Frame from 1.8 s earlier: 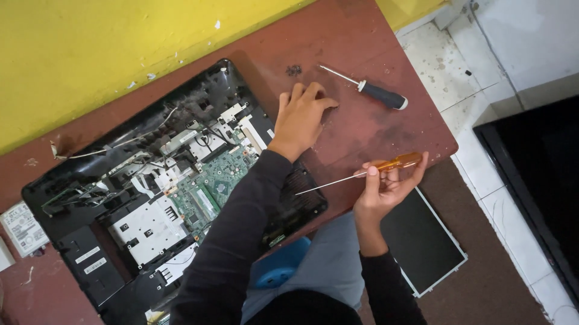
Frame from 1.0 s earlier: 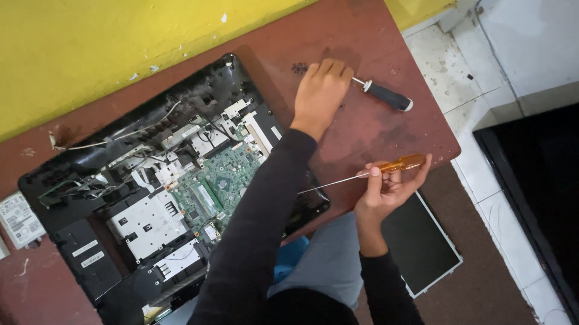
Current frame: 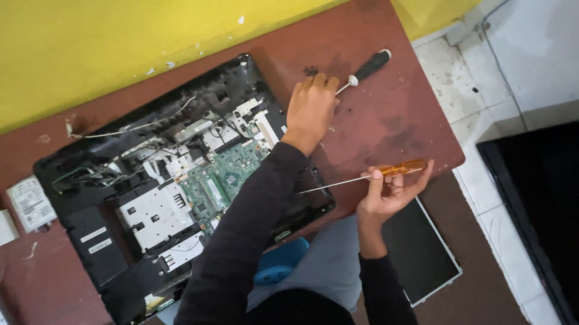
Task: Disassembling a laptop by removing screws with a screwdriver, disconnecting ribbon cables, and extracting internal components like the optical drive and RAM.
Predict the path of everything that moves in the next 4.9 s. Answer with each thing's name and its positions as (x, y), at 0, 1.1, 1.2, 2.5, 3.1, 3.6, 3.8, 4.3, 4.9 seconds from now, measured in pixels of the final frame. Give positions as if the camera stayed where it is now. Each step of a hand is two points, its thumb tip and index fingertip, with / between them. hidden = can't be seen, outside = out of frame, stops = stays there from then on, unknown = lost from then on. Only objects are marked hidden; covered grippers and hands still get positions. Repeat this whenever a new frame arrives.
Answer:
orange-handled screwdriver: (371, 174) (378, 143) stops
left hand: (334, 104)/(332, 89) (243, 220)/(242, 211) (243, 219)/(243, 211) (241, 218)/(242, 210) (242, 217)/(242, 210) (243, 219)/(243, 210) (243, 218)/(244, 211) (243, 218)/(243, 211) (238, 223)/(241, 213)
right hand: (380, 169)/(432, 166) (384, 143)/(428, 159) (383, 143)/(427, 159) (380, 143)/(424, 158) (382, 143)/(426, 158) (381, 142)/(428, 157) (381, 143)/(428, 158) (380, 143)/(425, 157) (385, 146)/(427, 159)

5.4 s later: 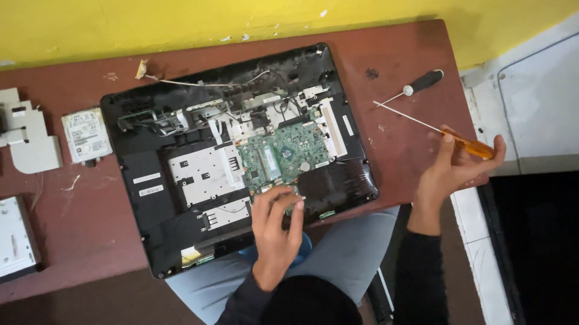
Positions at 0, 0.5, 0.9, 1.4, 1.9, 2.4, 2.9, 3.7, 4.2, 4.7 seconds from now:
orange-handled screwdriver: (441, 132) (439, 127) (442, 129) (448, 133) (460, 132) (421, 178) (407, 170) (380, 173) stops
left hand: (298, 203)/(299, 199) (294, 213)/(295, 211) (293, 213)/(294, 210) (294, 212)/(294, 209) (292, 214)/(293, 210) (298, 232)/(293, 236) (269, 203)/(258, 192) (186, 215)/(171, 210) (132, 233)/(129, 220) (129, 231)/(131, 220)
right hand: (451, 133)/(496, 138) (443, 126)/(492, 121) (448, 128)/(496, 122) (455, 131)/(503, 126) (472, 133)/(522, 141) (434, 185)/(450, 195) (418, 176)/(436, 180) (337, 188)/(340, 180) (271, 200)/(261, 189) (269, 199)/(260, 185)

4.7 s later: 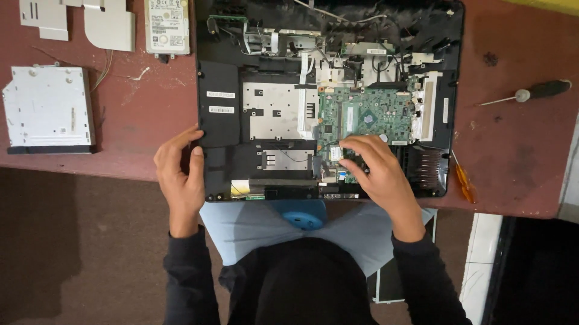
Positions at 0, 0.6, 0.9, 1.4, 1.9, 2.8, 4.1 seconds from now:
small wireless card: (336, 153) (337, 153) (341, 158) (322, 147) (154, 93) (69, 90) (97, 83)
laptop hard drive: (167, 26) (167, 26) (167, 26) (167, 26) (167, 26) (167, 26) (154, 35)
left hand: (198, 146)/(201, 135) (199, 143)/(203, 134) (196, 142)/(199, 131) (176, 138)/(174, 136) (162, 148)/(162, 147) (158, 151)/(159, 148) (154, 150)/(156, 149)
right hand: (341, 161)/(339, 143) (344, 162)/(342, 141) (343, 167)/(344, 147) (327, 155)/(320, 135) (159, 99)/(157, 92) (78, 95)/(73, 90) (155, 72)/outside

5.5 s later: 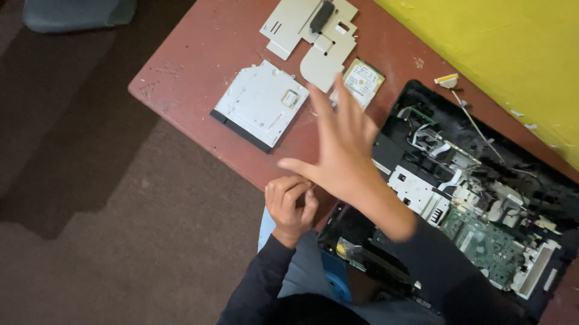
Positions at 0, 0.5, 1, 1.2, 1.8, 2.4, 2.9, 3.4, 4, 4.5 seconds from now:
left hand: (309, 187)/(307, 186) (311, 183)/(312, 184) (327, 184)/(321, 177) (357, 231)/(339, 205) (459, 268)/(472, 252) (452, 256)/(461, 243) (448, 254)/(453, 245) (450, 246)/(453, 246) stops
right hand: (279, 163)/(309, 87) (483, 279)/(511, 253) outside outside (470, 324)/(493, 313) (475, 259)/(488, 238) (473, 262)/(491, 237) (474, 261)/(485, 239) (484, 241)/(492, 225) (485, 223)/(492, 214)

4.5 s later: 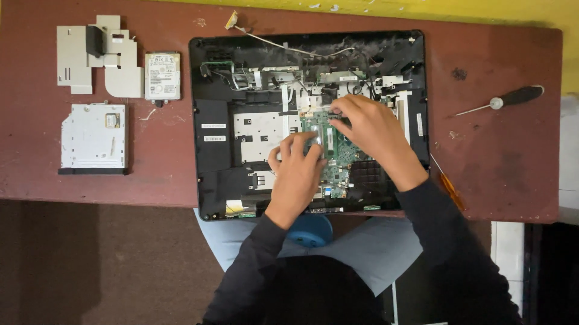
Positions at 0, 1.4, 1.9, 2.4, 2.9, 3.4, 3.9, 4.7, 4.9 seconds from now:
right hand: (336, 121)/(333, 110) (338, 132)/(334, 130) (341, 138)/(332, 130) (343, 136)/(331, 124) (336, 147)/(336, 118) (336, 158)/(327, 124) (334, 157)/(335, 130) (332, 159)/(334, 134) (339, 145)/(341, 129)

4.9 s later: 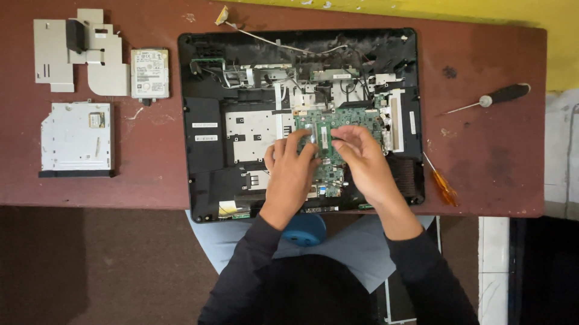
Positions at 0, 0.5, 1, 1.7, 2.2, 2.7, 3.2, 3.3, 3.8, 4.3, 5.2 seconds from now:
green RAM stick: (325, 137) (325, 138) (325, 138) (328, 140) (326, 140) (326, 140) (325, 139) (325, 139) (326, 138) (328, 138) (308, 118)
left hand: (317, 159)/(312, 157) (318, 159)/(313, 158) (318, 159)/(314, 158) (322, 111)/(327, 103) (317, 119)/(330, 108) (318, 113)/(331, 110) (318, 108)/(332, 107) (318, 108)/(331, 106) (300, 152)/(326, 136) (299, 158)/(312, 139) (299, 159)/(308, 140)
right hand: (337, 144)/(339, 127) (332, 133)/(337, 121) (330, 132)/(330, 125) (331, 130)/(335, 121) (330, 131)/(333, 122) (330, 130)/(332, 123) (331, 132)/(331, 122) (331, 132)/(332, 122) (329, 134)/(329, 121) (332, 135)/(334, 123) (317, 114)/(320, 96)

